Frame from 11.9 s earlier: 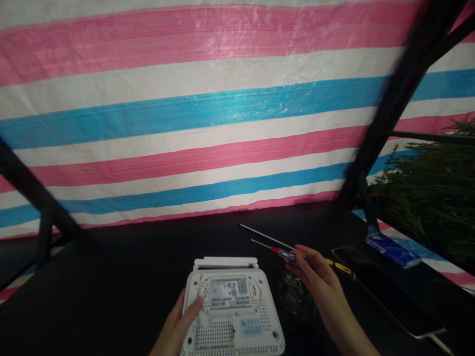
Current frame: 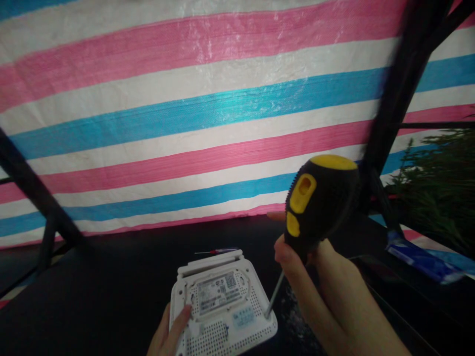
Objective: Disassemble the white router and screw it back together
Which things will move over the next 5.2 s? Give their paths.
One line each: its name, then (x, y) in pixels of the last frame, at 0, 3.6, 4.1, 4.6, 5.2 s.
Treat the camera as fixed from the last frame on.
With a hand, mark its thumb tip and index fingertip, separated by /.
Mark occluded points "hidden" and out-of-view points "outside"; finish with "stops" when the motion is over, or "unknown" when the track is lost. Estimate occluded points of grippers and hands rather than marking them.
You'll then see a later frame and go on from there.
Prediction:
white router: (221, 307) hidden (222, 318) (222, 310) (223, 310)
large black and yellow screwdriver: (297, 252) (260, 212) (306, 239) (284, 241) (275, 255)
right hand: (277, 245)/(271, 241) (258, 183)/(255, 207) (288, 225)/(293, 235) (268, 239)/(269, 242) (257, 250)/(253, 254)

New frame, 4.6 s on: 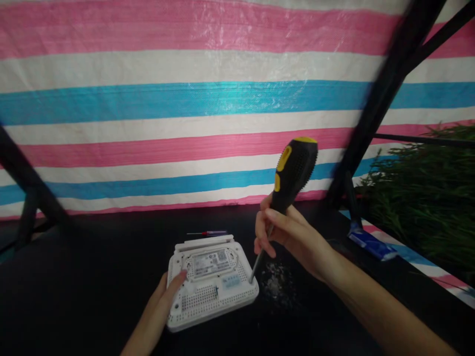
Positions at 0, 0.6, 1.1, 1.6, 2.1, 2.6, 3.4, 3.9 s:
white router: (212, 280) (212, 279) (213, 269) stops
large black and yellow screwdriver: (276, 213) (269, 221) (266, 217) (262, 216) (265, 223) (257, 215) (263, 213) (268, 223)
left hand: (183, 269)/(183, 267) (181, 273)/(176, 266) (251, 266)/(256, 259) (256, 276)/(254, 286) (257, 276)/(255, 282) (253, 275)/(256, 277) (258, 271)/(256, 273) (264, 277)/(257, 274)
right hand: (264, 209)/(263, 215) (256, 215)/(250, 222) (253, 214)/(232, 205) (254, 212)/(232, 200) (257, 248)/(254, 251) (255, 244)/(250, 249) (280, 222)/(282, 194) (290, 129)/(269, 153)

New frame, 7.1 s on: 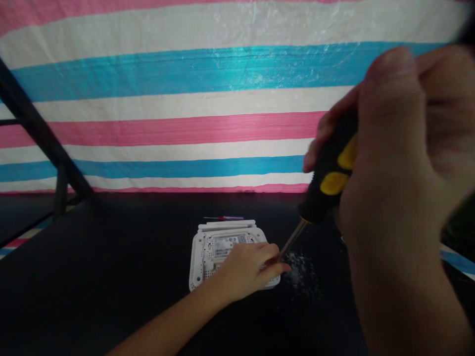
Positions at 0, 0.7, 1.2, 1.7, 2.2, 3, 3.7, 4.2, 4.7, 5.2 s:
large black and yellow screwdriver: (309, 216) (305, 212) (311, 207) (291, 200) (308, 207) (368, 179) (319, 204) (369, 226) (293, 232) (289, 238)
left hand: (290, 271)/(276, 271) (292, 269)/(275, 268) (292, 269)/(274, 268) (291, 264)/(275, 265) (291, 277)/(280, 264) (267, 278)/(262, 238) (205, 261)/(194, 248) (202, 263)/(195, 249) (203, 264)/(196, 250) (203, 262)/(197, 243)

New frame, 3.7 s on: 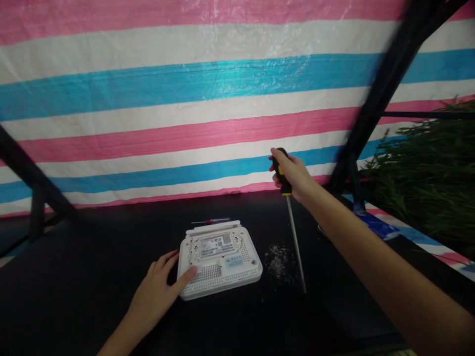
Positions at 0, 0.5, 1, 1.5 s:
large black and yellow screwdriver: (287, 198) (330, 212) (275, 227) (268, 232)
right hand: (271, 145)/(272, 159) (378, 197)/(379, 208) (301, 227)/(299, 225) (245, 249)/(244, 238)

